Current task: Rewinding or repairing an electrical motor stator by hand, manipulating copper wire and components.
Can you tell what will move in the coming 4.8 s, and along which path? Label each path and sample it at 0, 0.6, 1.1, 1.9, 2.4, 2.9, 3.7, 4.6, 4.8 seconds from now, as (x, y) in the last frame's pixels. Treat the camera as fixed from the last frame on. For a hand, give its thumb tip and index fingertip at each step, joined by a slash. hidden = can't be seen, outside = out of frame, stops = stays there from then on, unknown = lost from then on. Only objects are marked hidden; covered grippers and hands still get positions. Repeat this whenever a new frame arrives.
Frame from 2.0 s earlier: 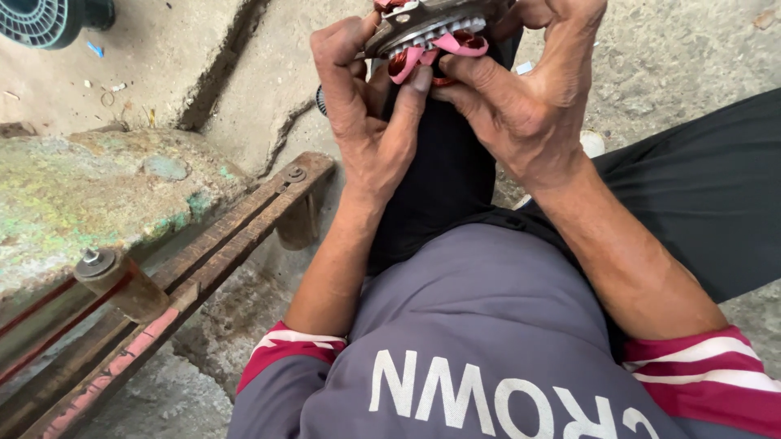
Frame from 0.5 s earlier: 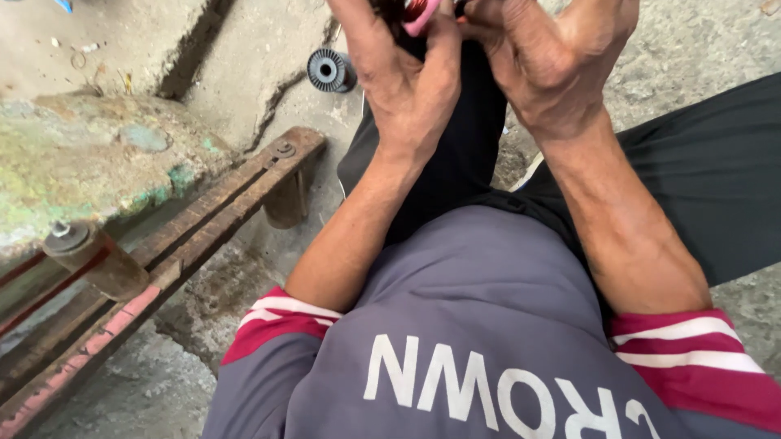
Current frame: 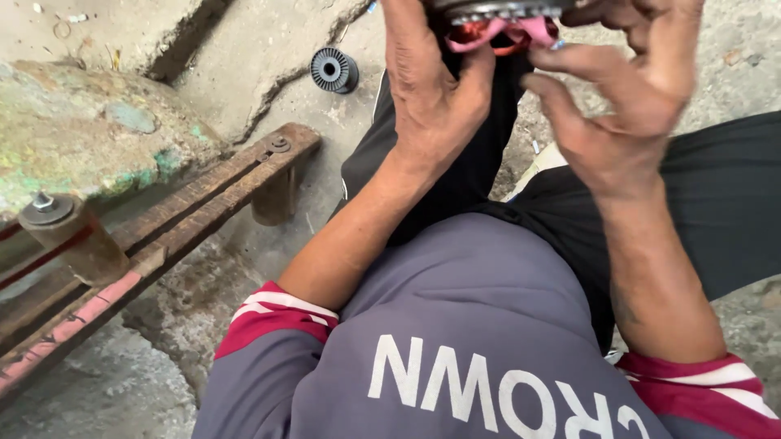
motor stator with pink-wrapped windings: (500, 19) (487, 24) (500, 19) (478, 29) (505, 24) (508, 32) (464, 150) (441, 219) (441, 219)
loop of copper wire: hidden hidden hidden hidden hidden hidden (642, 55) (584, 185) (584, 184)
left hand: (480, 29)/outside (473, 28)/(450, 2) (482, 22)/(470, 5) (487, 26)/(470, 4) (485, 30)/outside (482, 35)/outside (440, 137)/(450, 75) (436, 201)/(448, 152) (438, 202)/(450, 153)
right hand: (519, 92)/(539, 62) (488, 87)/(587, 31) (495, 51)/(515, 17) (501, 31)/(525, 9) (516, 70)/outside (530, 52)/(572, 17) (482, 214)/(527, 154) (452, 194)/(458, 164) (453, 186)/(461, 167)

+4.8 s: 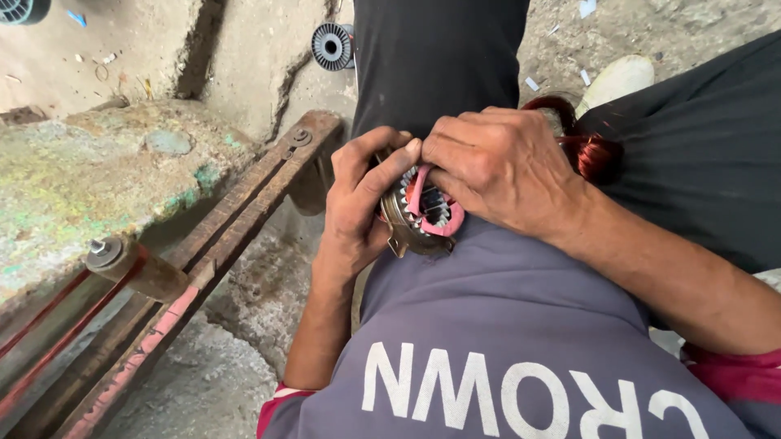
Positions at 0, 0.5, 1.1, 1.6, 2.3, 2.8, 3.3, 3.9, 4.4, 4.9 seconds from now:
motor stator with pink-wrapped windings: (421, 210) (415, 208) (425, 222) (424, 211) (457, 233) (444, 225) (451, 219) (448, 219) (439, 221) (441, 220)
loop of copper wire: (580, 144) (560, 133) (510, 147) (522, 139) (529, 141) (560, 113) (591, 88) (596, 93) (533, 99) (589, 93)
left hand: (420, 189)/(413, 139) (420, 198)/(402, 139) (420, 206)/(416, 174) (395, 204)/(413, 162) (483, 176)/(508, 92) (507, 153)/(503, 138) (508, 138)/(501, 135) (501, 133)/(497, 133) (494, 137)/(491, 135) (488, 137)/(487, 140)
right hand: (430, 170)/(433, 150) (431, 178)/(433, 150) (525, 179)/(519, 144) (532, 181)/(520, 126) (554, 150)/(537, 108) (574, 157)/(568, 113) (655, 112)/(664, 82) (705, 102)/(717, 70) (521, 127)/(525, 117) (705, 88)/(733, 74)

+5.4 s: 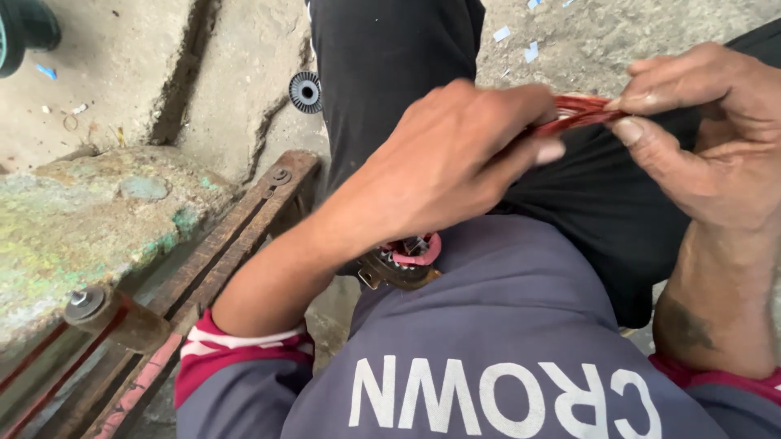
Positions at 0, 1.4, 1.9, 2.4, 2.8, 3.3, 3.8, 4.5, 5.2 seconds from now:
motor stator with pink-wrapped windings: (403, 261) (371, 249) (374, 257) (372, 258) (375, 259) (379, 236) (382, 235) (379, 236) (389, 245)
loop of copper wire: (574, 112) (431, 139) (401, 195) (401, 197) (411, 197) (418, 222) (460, 149) (471, 152) (480, 158)
left hand: (554, 143)/(543, 116) (391, 169)/(404, 181) (382, 192)/(398, 201) (381, 187)/(397, 194) (386, 189)/(394, 195) (307, 201)/(297, 182) (354, 244)/(334, 233) (370, 231)/(334, 219) (382, 250)/(347, 226)
right hand: (617, 131)/(636, 111) (431, 258)/(431, 240) (440, 255)/(415, 229) (430, 264)/(412, 244) (438, 261)/(426, 238) (440, 242)/(437, 222) (430, 223)/(414, 203) (431, 226)/(422, 210) (429, 222)/(421, 207)

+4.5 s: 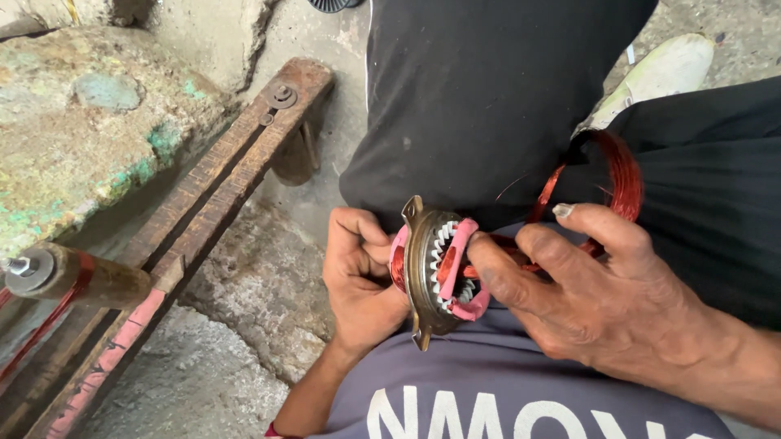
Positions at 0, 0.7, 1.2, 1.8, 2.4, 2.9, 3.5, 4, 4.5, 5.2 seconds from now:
loop of copper wire: (592, 189) (596, 192) (578, 186) (572, 176) (541, 200) (537, 209) stops
left hand: (426, 266)/(380, 239) (433, 278)/(392, 241) (431, 286)/(388, 244) (429, 289)/(388, 238) (418, 279)/(373, 252) (426, 277)/(407, 270) (422, 279)/(411, 272) (423, 280)/(416, 276) (421, 270)/(421, 249) (434, 272)/(428, 250)
right hand: (510, 274)/(501, 251) (510, 272)/(501, 248) (504, 287)/(503, 265) (500, 297)/(493, 278) (488, 290)/(496, 268) (490, 287)/(499, 268) (489, 283)/(495, 263) (486, 283)/(503, 266) (486, 287)/(500, 273) (488, 290)/(490, 270)

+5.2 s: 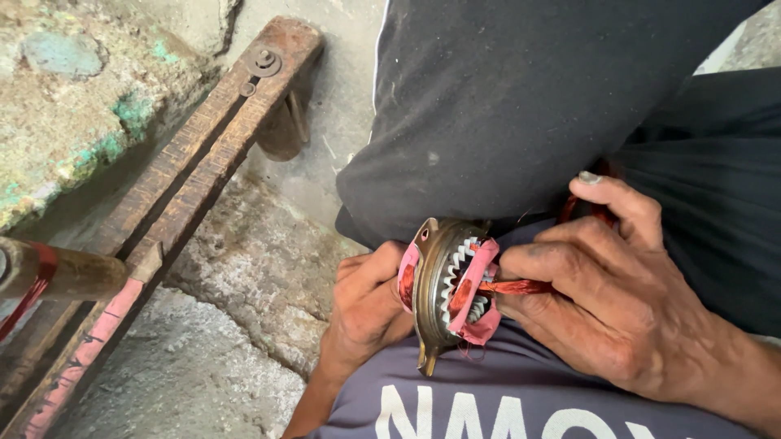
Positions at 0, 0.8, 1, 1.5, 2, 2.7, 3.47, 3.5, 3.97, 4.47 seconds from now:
motor stator with pink-wrapped windings: (448, 288) (448, 291) (447, 292) (448, 290) (447, 288) (450, 291) (462, 286) (462, 284) (471, 295) (465, 290)
loop of copper wire: (561, 226) (557, 223) (555, 223) (552, 223) (558, 221) (535, 274) (574, 224) (575, 222) (568, 222) (563, 220)
left hand: (439, 291)/(434, 272) (436, 303)/(426, 290) (436, 300)/(426, 291) (435, 299)/(435, 292) (421, 293)/(422, 292) (416, 296)/(418, 296) (439, 304)/(448, 293) (439, 304)/(450, 292) (460, 309)/(465, 295) (454, 307)/(461, 289)
right hand: (502, 319)/(506, 298) (502, 313)/(517, 294) (502, 317)/(515, 298) (497, 317)/(510, 297) (500, 315)/(527, 302) (513, 308)/(523, 291) outside outside outside outside

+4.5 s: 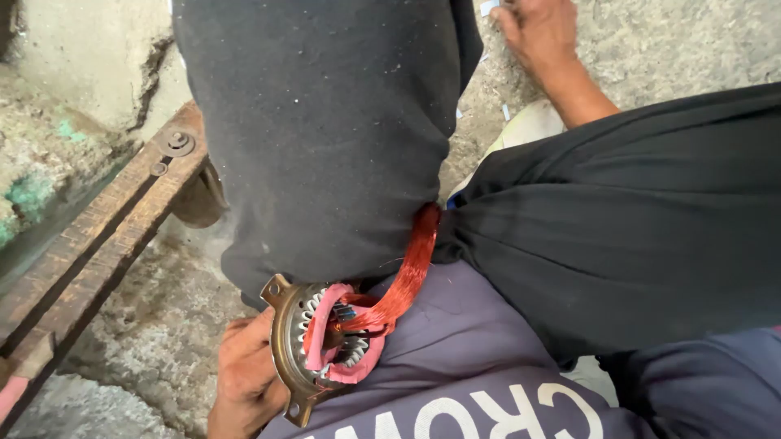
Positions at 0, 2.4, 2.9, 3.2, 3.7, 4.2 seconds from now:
motor stator with pink-wrapped windings: (323, 339) (318, 411) (304, 404) (344, 387) (337, 370) (319, 387)
loop of copper wire: (412, 268) (390, 332) (391, 336) (444, 325) (417, 288) (406, 330)
left hand: (315, 356)/(316, 339) (295, 428)/(309, 433) (286, 415)/(286, 419) (321, 400)/(325, 405) (329, 396)/(328, 380) (299, 400)/(299, 404)

